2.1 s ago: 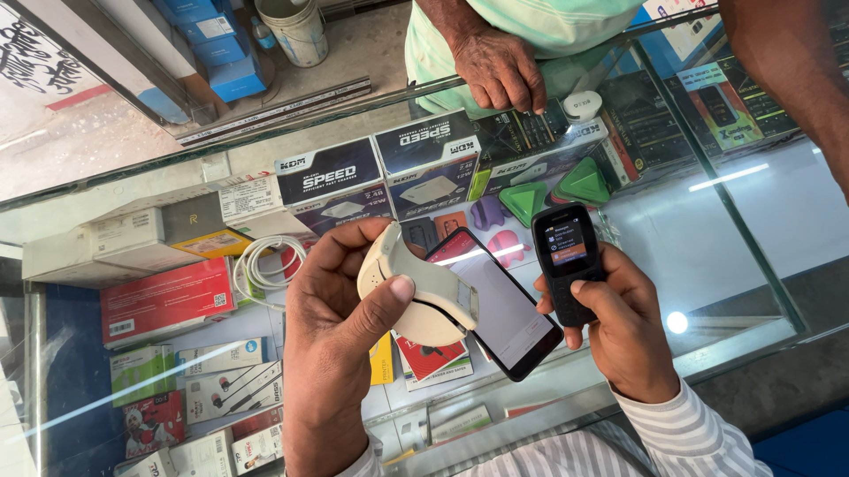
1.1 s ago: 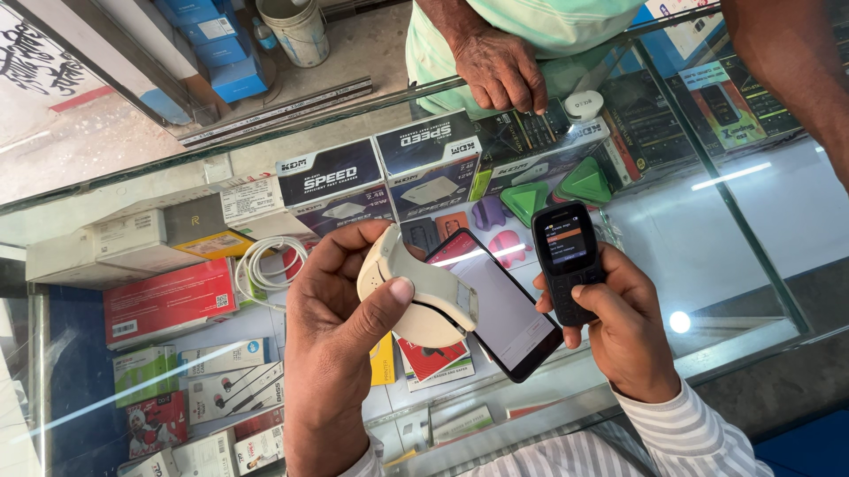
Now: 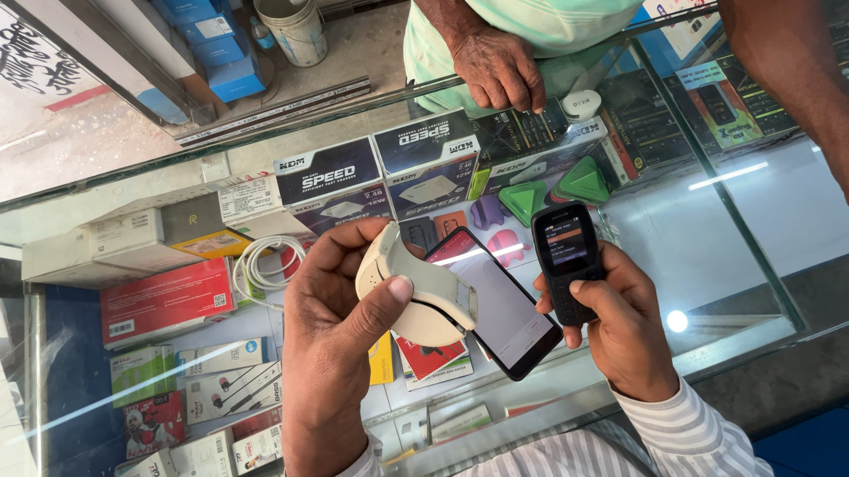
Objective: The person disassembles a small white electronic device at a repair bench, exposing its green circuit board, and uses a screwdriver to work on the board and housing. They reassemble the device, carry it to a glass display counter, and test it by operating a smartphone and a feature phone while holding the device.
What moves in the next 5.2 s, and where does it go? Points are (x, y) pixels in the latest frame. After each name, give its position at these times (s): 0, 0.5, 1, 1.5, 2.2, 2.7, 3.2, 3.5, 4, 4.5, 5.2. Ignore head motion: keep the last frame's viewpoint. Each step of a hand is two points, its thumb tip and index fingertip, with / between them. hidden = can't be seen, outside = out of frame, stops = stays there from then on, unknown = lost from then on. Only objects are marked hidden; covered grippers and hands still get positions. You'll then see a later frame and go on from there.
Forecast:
cream-white curved electronic device: (414, 288) (413, 289) (412, 288) (411, 288) (411, 288) (411, 289) (410, 285) (398, 286) (383, 284) (367, 283) (371, 283)
black keypad feature phone: (570, 262) (572, 262) (570, 262) (568, 261) (569, 261) (570, 262) (567, 254) (587, 228) (556, 233) (546, 234) (546, 234)

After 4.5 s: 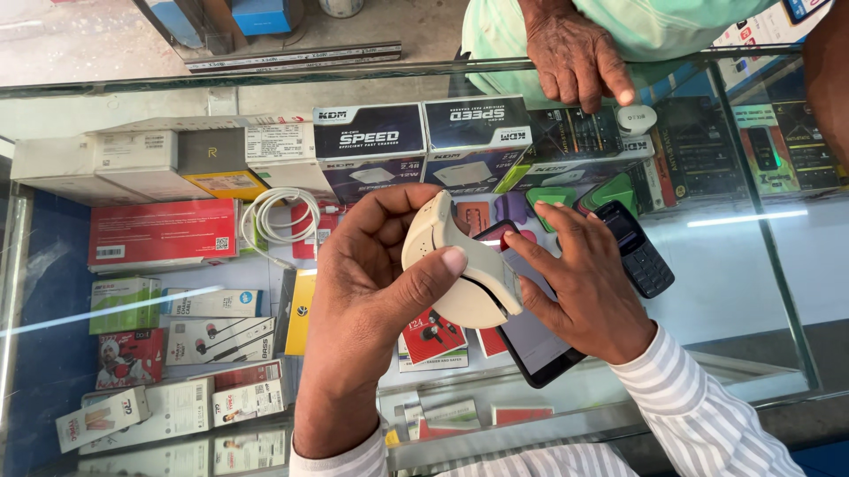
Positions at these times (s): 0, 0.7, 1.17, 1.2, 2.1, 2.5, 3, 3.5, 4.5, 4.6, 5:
cream-white curved electronic device: (459, 264) (462, 265) (461, 265) (461, 265) (463, 266) (469, 269) (475, 276) (471, 278) (470, 275) (474, 272) (480, 271)
left hand: (455, 257)/(440, 197) (460, 257)/(444, 198) (459, 259)/(443, 200) (459, 259)/(443, 200) (462, 262)/(446, 202) (469, 264)/(451, 202) (476, 267)/(456, 205) (474, 270)/(454, 204) (469, 268)/(455, 202) (474, 266)/(457, 200) (479, 264)/(460, 199)
right hand: (518, 282)/(514, 232) (556, 278)/(553, 242) (554, 286)/(532, 256) (554, 287)/(530, 257) (560, 282)/(544, 248) (579, 307)/(558, 278) (586, 379)/(560, 354) (581, 368)/(557, 344) unknown

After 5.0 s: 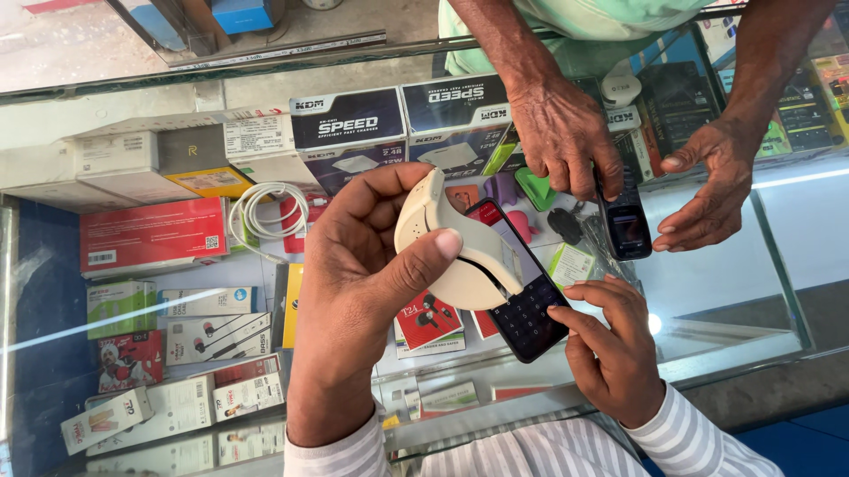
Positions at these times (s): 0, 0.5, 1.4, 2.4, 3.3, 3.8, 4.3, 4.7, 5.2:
right hand: (579, 333)/(556, 309) (574, 341)/(546, 318) (570, 338)/(547, 312) (580, 335)/(557, 306) (573, 354)/(547, 336) (550, 353)/(520, 316) (565, 341)/(553, 298) (568, 336)/(558, 296) (569, 333)/(563, 296)

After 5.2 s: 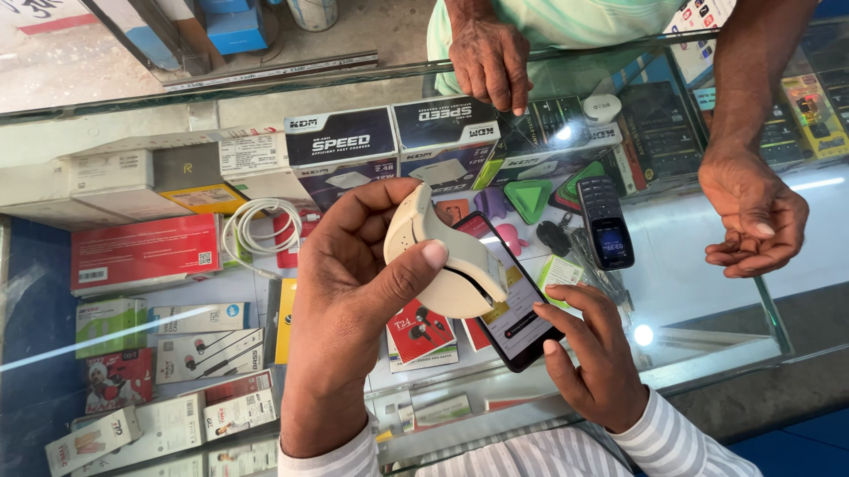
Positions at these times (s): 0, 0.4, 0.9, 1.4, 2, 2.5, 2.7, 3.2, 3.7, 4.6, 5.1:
black keypad feature phone: (605, 223) (605, 223) (605, 223) (605, 223) (605, 223) (605, 223) (605, 223) (609, 217) (624, 253) (616, 248) (610, 249)
right hand: (549, 343)/(542, 306) (550, 340)/(542, 306) (550, 337)/(541, 306) (615, 293)/(614, 261) (548, 322)/(560, 280) (550, 321)/(562, 281) (583, 286)/(607, 253) (598, 250)/(623, 240) (641, 235)/(615, 226) (619, 265)/(604, 233) (621, 267)/(599, 233)

